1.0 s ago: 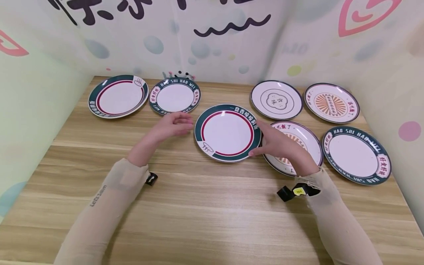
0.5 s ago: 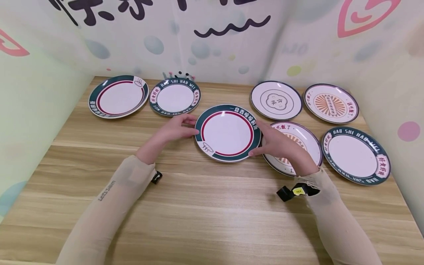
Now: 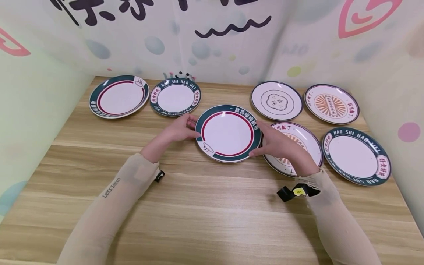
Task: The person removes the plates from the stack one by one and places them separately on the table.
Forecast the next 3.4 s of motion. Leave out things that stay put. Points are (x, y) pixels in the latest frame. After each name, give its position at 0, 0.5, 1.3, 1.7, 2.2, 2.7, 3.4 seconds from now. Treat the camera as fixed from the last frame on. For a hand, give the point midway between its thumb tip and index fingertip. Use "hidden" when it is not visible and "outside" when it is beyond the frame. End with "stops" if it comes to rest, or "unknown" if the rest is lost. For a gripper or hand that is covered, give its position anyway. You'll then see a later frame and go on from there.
white plate with teal rim and red ring: (228, 133) (226, 133) (210, 131) (193, 133) (168, 139) (153, 143) hidden
left hand: (198, 127) (196, 127) (181, 120) (164, 120) (140, 125) (124, 130) unknown

